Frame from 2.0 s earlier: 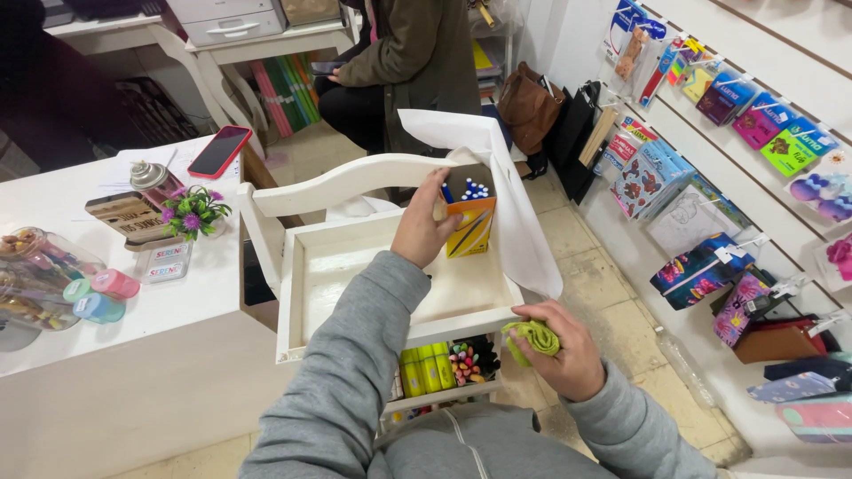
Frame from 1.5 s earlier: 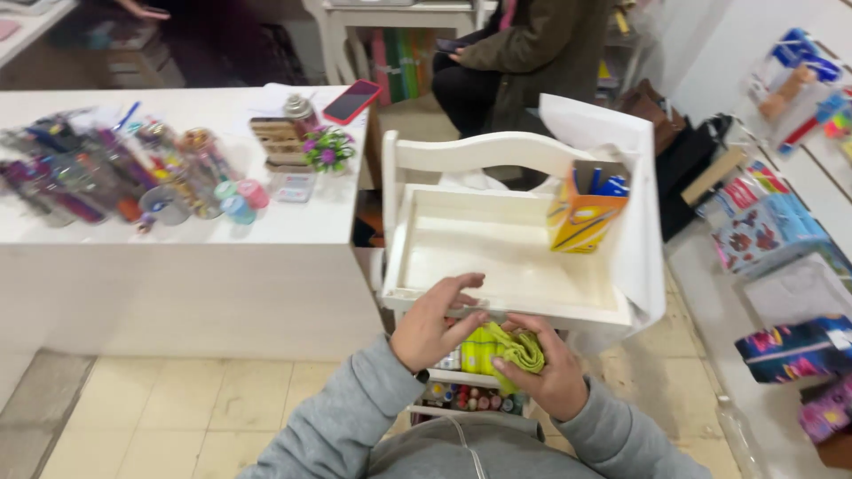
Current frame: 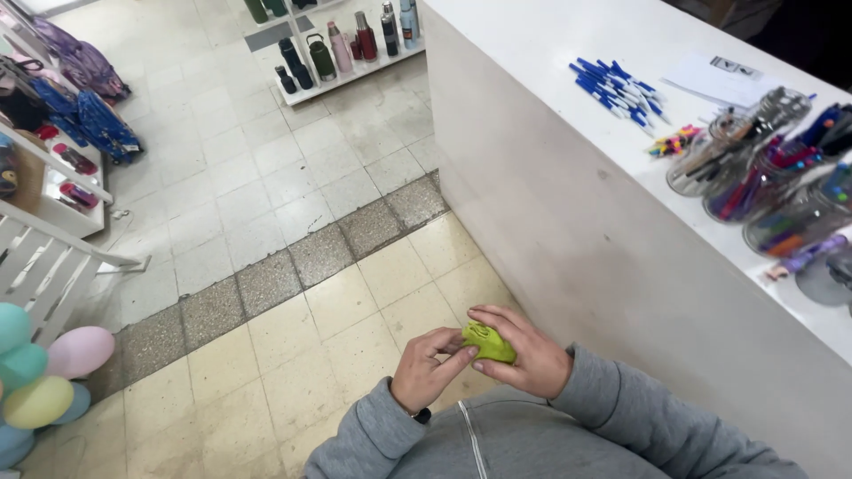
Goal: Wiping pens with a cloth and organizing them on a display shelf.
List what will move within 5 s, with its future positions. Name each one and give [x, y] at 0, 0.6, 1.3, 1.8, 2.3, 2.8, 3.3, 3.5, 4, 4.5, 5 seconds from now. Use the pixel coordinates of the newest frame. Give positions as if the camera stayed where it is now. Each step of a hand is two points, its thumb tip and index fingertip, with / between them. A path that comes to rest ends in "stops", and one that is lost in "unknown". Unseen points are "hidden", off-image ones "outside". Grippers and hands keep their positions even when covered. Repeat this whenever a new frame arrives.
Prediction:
lime green cloth: [489, 343] [514, 206] [581, 130] [544, 123] [567, 111] [524, 109] [535, 163] [553, 192] [623, 248] [619, 270] [576, 241]
blue ballpoint pen: hidden hidden hidden [544, 112] [553, 89] [557, 91] [551, 130] [566, 159] [591, 180] [579, 242] [539, 200]
white pen cap: hidden hidden hidden hidden [577, 76] [579, 78] [557, 110] [573, 137] [603, 171] [581, 189] [557, 208]
left hand: [471, 349]/[469, 337] [501, 209]/[500, 198] [528, 97]/[533, 99] [537, 113]/[547, 113] [525, 99]/[531, 101] [503, 112]/[511, 116] [545, 116]/[561, 119] [568, 146]/[579, 156] [585, 174]/[599, 182] [598, 246]/[598, 252] [557, 216]/[564, 208]
right hand: [479, 365]/[470, 310] [509, 219]/[502, 197] [576, 133]/[592, 128] [554, 128]/[555, 110] [571, 102]/[568, 107] [521, 99]/[518, 105] [528, 153]/[526, 162] [545, 180]/[545, 193] [623, 239]/[624, 236] [611, 257]/[612, 257] [576, 228]/[578, 220]

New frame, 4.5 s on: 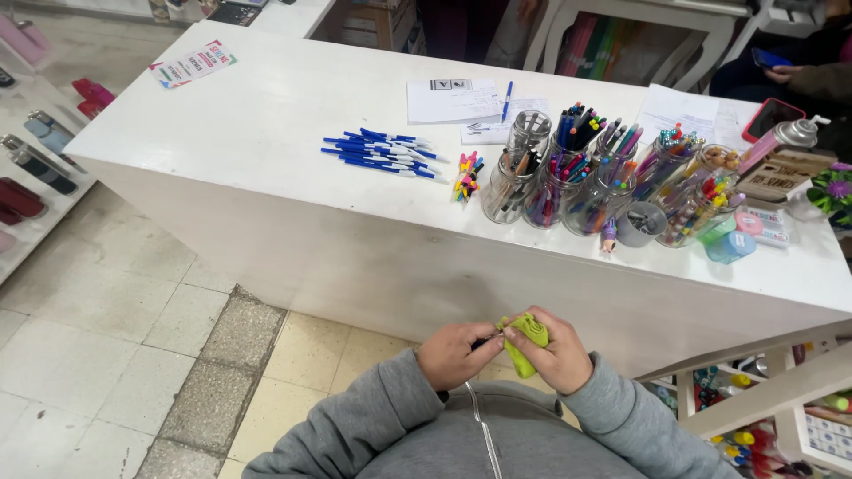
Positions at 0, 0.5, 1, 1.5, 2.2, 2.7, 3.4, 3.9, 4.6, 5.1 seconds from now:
lime green cloth: [524, 341] [474, 341] [383, 354] [287, 430] [259, 443] [269, 431] [289, 409] [294, 408] [312, 383] [297, 428]
blue ballpoint pen: [479, 343] [421, 339] [292, 394] [238, 475] outside [235, 470] [256, 445] [242, 447] [242, 433] [280, 450]
white pen cap: [445, 295] [444, 336] [313, 382] hidden hidden hidden hidden [273, 431] [265, 418] hidden
left hand: [500, 341]/[500, 339] [451, 347]/[449, 330] [327, 394]/[323, 380] [264, 475]/[278, 453] outside/[246, 477] [257, 465]/[258, 452] [278, 443]/[275, 434] [270, 441]/[272, 428] [269, 428]/[278, 408] [304, 451]/[304, 441]
right hand: [511, 334]/[509, 329] [466, 330]/[460, 318] [377, 334]/[370, 341] [282, 457]/[269, 423] [258, 473]/[245, 452] [266, 457]/[253, 441] [289, 427]/[279, 406] [293, 425]/[282, 402] [307, 401]/[296, 381] [292, 451]/[305, 420]

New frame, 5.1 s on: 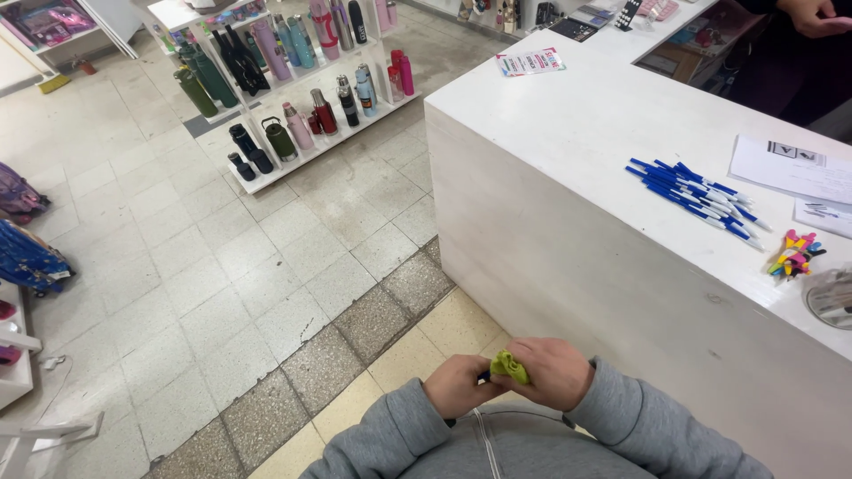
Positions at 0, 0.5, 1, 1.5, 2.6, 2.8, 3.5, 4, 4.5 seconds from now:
lime green cloth: [509, 367] [522, 367] [524, 357] [528, 356] [517, 366] [528, 343] [489, 332] [485, 310] [452, 321]
blue ballpoint pen: [483, 377] [487, 381] [481, 353] [473, 343] [477, 353] [471, 339] [447, 346] [437, 335] [421, 337]
white pen cap: hidden hidden hidden [500, 350] [495, 349] [502, 326] [467, 325] [465, 299] [429, 316]
left hand: [506, 389]/[502, 383] [511, 392]/[511, 383] [500, 358]/[490, 364] [493, 343]/[485, 354] [497, 356]/[489, 361] [467, 338]/[480, 339] [457, 346]/[466, 335] [434, 338]/[446, 329] [419, 338]/[421, 318]
right hand: [499, 383]/[515, 366] [503, 368]/[523, 377] [507, 377]/[515, 348] [518, 365]/[525, 356] [515, 370]/[503, 348] [507, 340]/[500, 313] [469, 343]/[467, 312] [466, 312]/[466, 292] [436, 332]/[431, 308]

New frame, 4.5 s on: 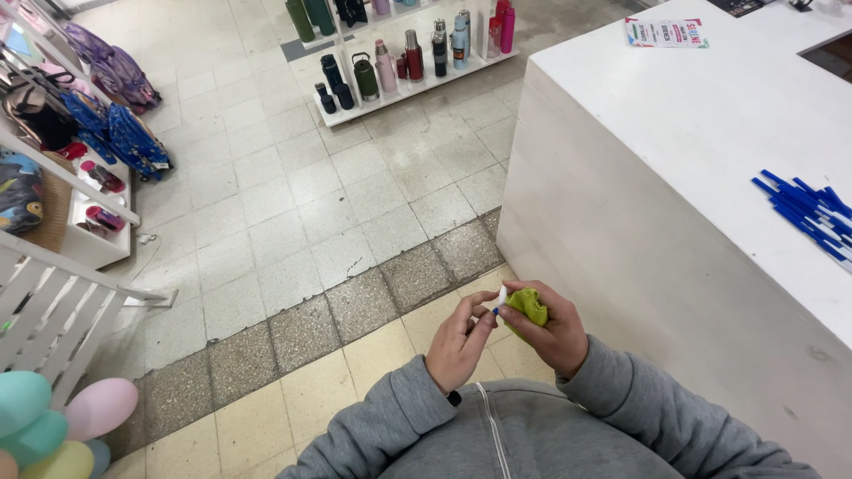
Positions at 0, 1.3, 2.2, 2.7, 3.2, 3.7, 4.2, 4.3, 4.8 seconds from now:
lime green cloth: [526, 306] [520, 331] [642, 392] outside outside outside outside outside hidden
blue ballpoint pen: [490, 315] [480, 330] [608, 361] outside outside outside hidden outside hidden
white pen cap: [502, 295] [484, 321] [588, 334] [709, 470] outside hidden hidden hidden hidden
left hand: [489, 316]/[492, 296] [482, 304]/[498, 321] [592, 347]/[597, 336] outside/[716, 471] outside outside outside outside unknown
right hand: [506, 313]/[505, 287] [505, 340]/[493, 306] [625, 410]/[631, 380] outside outside outside unknown

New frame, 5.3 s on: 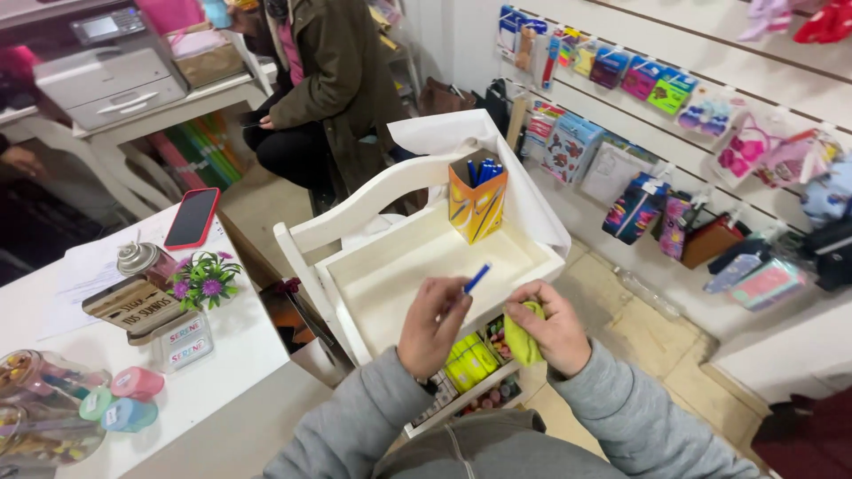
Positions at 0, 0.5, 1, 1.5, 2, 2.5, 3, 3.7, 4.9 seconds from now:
lime green cloth: [523, 333] [495, 215] [488, 270] [341, 439] outside outside outside outside outside
blue ballpoint pen: [470, 283] [465, 165] [465, 166] hidden hidden hidden hidden hidden hidden
left hand: [466, 303]/[467, 283] [466, 180]/[459, 169] [465, 265]/[446, 240] outside/[316, 454] outside outside outside outside outside
right hand: [513, 309]/[513, 304] [480, 207]/[486, 172] [484, 261]/[479, 239] [357, 452]/[327, 403] outside outside outside outside outside

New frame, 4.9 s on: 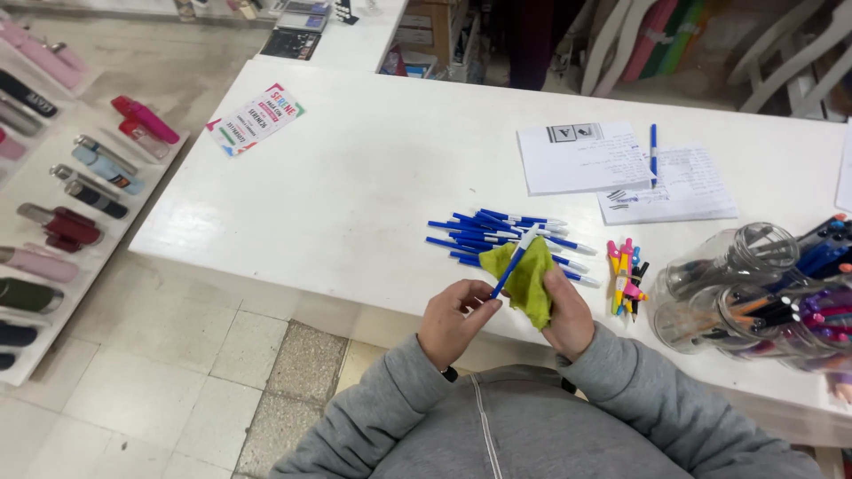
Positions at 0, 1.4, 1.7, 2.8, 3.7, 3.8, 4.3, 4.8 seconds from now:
lime green cloth: [524, 277] [375, 341] [355, 364] [341, 408] [334, 415] [333, 420] [335, 365] [338, 388]
blue ballpoint pen: [513, 265] [372, 356] [347, 366] [274, 401] [266, 411] [260, 417] [274, 437] [304, 433]
left hand: [497, 304]/[492, 293] [379, 391]/[382, 375] [359, 417]/[367, 405] [234, 408]/[250, 383] [221, 420]/[248, 386] [216, 424]/[236, 389] [258, 415]/[289, 394] [320, 421]/[325, 405]
right hand: [549, 271]/[523, 249] [368, 347]/[364, 347] [346, 371]/[343, 370] [336, 428]/[335, 422] [327, 436]/[327, 428] [326, 441]/[326, 433] [332, 364]/[323, 359] [330, 400]/[323, 393]

